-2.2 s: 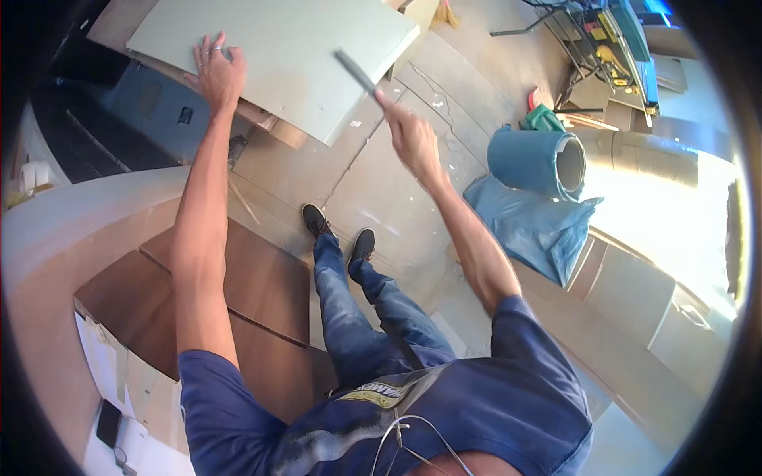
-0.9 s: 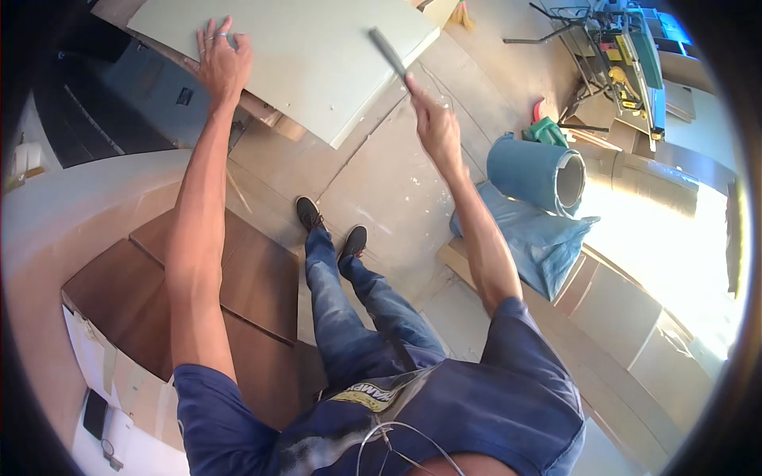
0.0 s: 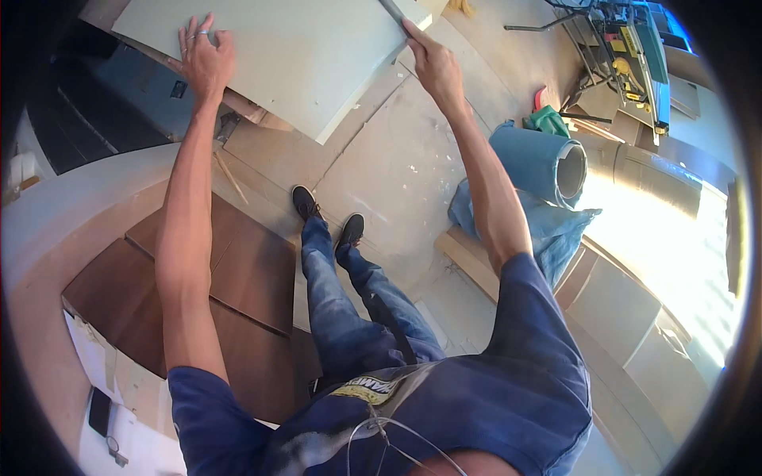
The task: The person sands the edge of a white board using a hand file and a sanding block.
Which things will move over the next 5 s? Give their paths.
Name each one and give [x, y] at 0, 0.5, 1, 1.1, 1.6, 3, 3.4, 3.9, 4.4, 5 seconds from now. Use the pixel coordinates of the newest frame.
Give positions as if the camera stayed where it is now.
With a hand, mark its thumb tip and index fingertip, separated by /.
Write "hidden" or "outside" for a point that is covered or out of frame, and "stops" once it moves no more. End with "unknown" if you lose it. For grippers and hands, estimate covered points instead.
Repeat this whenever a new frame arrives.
white board: [280, 42] [276, 28] [276, 28] [274, 27] [279, 42] [279, 36] [280, 37] [309, 60] [331, 67] [332, 79]
long metal hand file: [407, 26] [421, 25] [445, 84] [447, 88] [413, 39] [416, 21] outside [359, 157] [350, 138] [330, 96]
left hand: [222, 31]/[213, 12] [218, 32]/[210, 13] [220, 33]/[212, 16] [221, 32]/[213, 14] [221, 34]/[214, 15] [212, 36]/[205, 18] [214, 33]/[205, 15] [209, 34]/[196, 22] [220, 33]/[206, 23] [232, 37]/[214, 28]
right hand: [419, 55]/[410, 35] [427, 38]/[421, 19] [446, 80]/[445, 60] [442, 93]/[446, 70] [425, 71]/[416, 45] [425, 44]/[413, 21] [438, 19]/[432, 1] [373, 175]/[365, 151] [365, 156]/[354, 135] [353, 132]/[338, 109]

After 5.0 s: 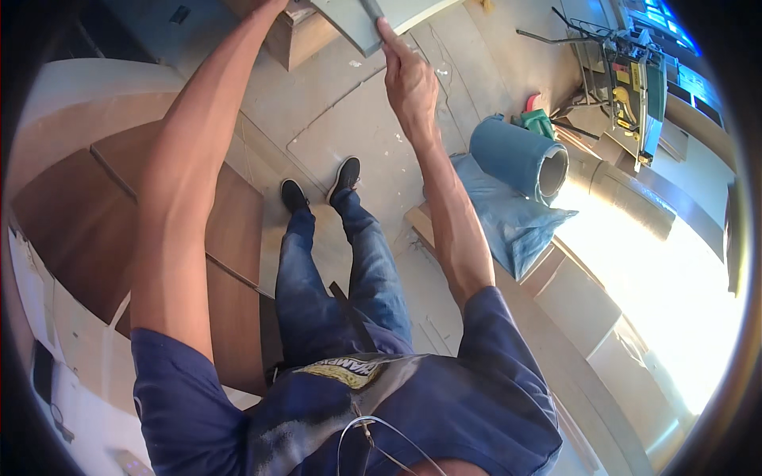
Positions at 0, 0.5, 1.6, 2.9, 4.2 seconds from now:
white board: [375, 14] [376, 14] [364, 28] outside [371, 2]
long metal hand file: [381, 21] [370, 55] [374, 26] [430, 58] [424, 11]
right hand: [393, 62]/[385, 35] [379, 78]/[373, 52] [381, 58]/[375, 34] [435, 43]/[420, 20] [426, 45]/[421, 21]

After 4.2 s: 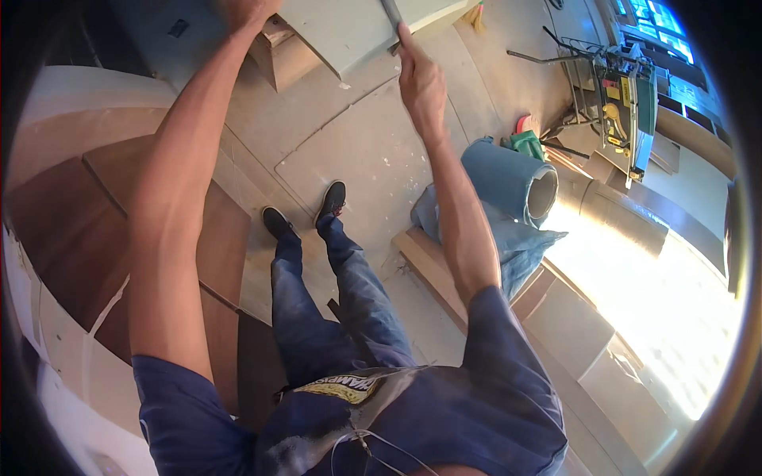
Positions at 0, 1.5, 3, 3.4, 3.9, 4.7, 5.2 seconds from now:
white board: [351, 24] outside outside outside outside outside [349, 13]
long metal hand file: [401, 31] [415, 75] [455, 62] [489, 11] [477, 16] [373, 117] [369, 83]
right hand: [403, 66]/[398, 41] [416, 80]/[425, 52] [458, 52]/[450, 47] [485, 16]/[490, 4] [476, 15]/[471, 5] [371, 130]/[377, 97] [378, 112]/[376, 79]

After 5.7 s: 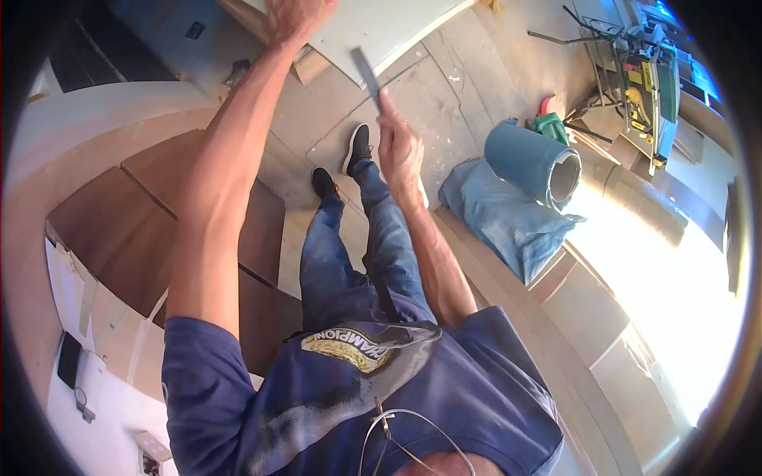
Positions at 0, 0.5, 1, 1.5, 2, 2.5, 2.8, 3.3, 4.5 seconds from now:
white board: [358, 26] [360, 34] [361, 20] [362, 27] [373, 27] [357, 17] [347, 11] hidden outside
long metal hand file: [380, 101] [379, 58] [376, 86] [383, 74] [402, 49] [380, 90] [397, 49] [404, 58] [450, 5]
right hand: [387, 113]/[385, 86] [374, 87]/[373, 59] [382, 105]/[380, 77] [385, 95]/[384, 69] [395, 70]/[392, 45] [392, 98]/[388, 70] [403, 75]/[400, 54] [413, 72]/[413, 47] [456, 19]/outside

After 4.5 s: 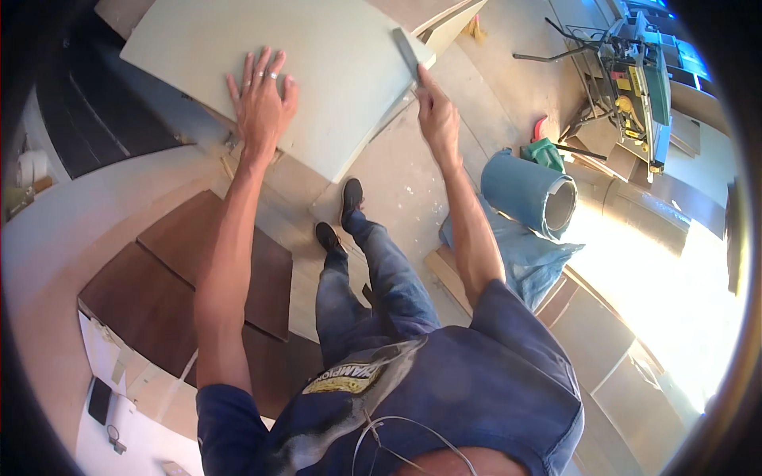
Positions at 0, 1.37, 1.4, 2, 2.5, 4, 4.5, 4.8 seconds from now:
white board: [283, 69] [274, 47] [275, 46] [267, 45] [268, 47] [293, 55] [290, 52] [287, 49]
long metal hand file: [420, 77] hidden hidden outside stops
dark square sanding block: hidden hidden hidden outside hidden [438, 65] [412, 86] [382, 123]
left hand: [290, 76]/[285, 50] [286, 91]/[283, 57] [287, 91]/[284, 58] outside outside [354, 12]/[357, 8] stops
right hand: [428, 92]/[427, 69] [401, 98]/[414, 93] [403, 99]/[414, 94] [445, 44]/[464, 40] outside [401, 66]/[442, 65] [383, 88]/[424, 83] [351, 128]/[394, 118]

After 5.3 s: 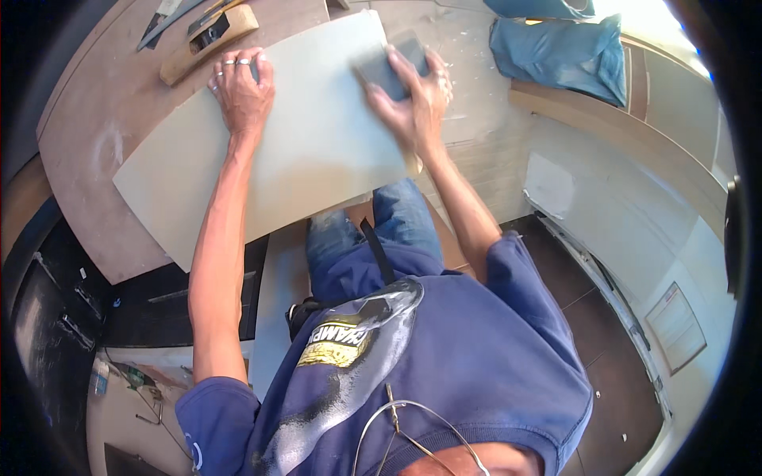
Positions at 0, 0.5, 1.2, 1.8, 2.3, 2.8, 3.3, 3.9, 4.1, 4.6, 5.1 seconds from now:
white board: [274, 136] [260, 136] [252, 155] [273, 136] [281, 134] [283, 129] [283, 125] [298, 127] [298, 128] [290, 129] [280, 130]
dark square sanding block: [393, 70] outside hidden hidden hidden hidden hidden hidden hidden hidden hidden
flat metal scraper with taped grip: [164, 14] [164, 14] [304, 26] [429, 77] [398, 125] [398, 131] [390, 107] [427, 132] [421, 130] [395, 121] [400, 120]
left hand: [264, 57]/[258, 50] [272, 60]/[267, 54] [267, 63]/[262, 55] [285, 48]/[278, 37] [303, 35]/[299, 25] [303, 36]/[301, 28] [305, 35]/[304, 27] [390, 71]/[375, 14] [375, 61]/[366, 11] [323, 20]/[315, 19] [323, 21]/[315, 24]
right hand: [375, 100]/[391, 62] outside [183, 9]/[166, 4] [412, 52]/[419, 57] [396, 100]/[403, 103] [398, 100]/[406, 107] [392, 83]/[401, 90] [432, 93]/[421, 101] [423, 91]/[414, 94] [384, 76]/[391, 91] [386, 74]/[386, 87]

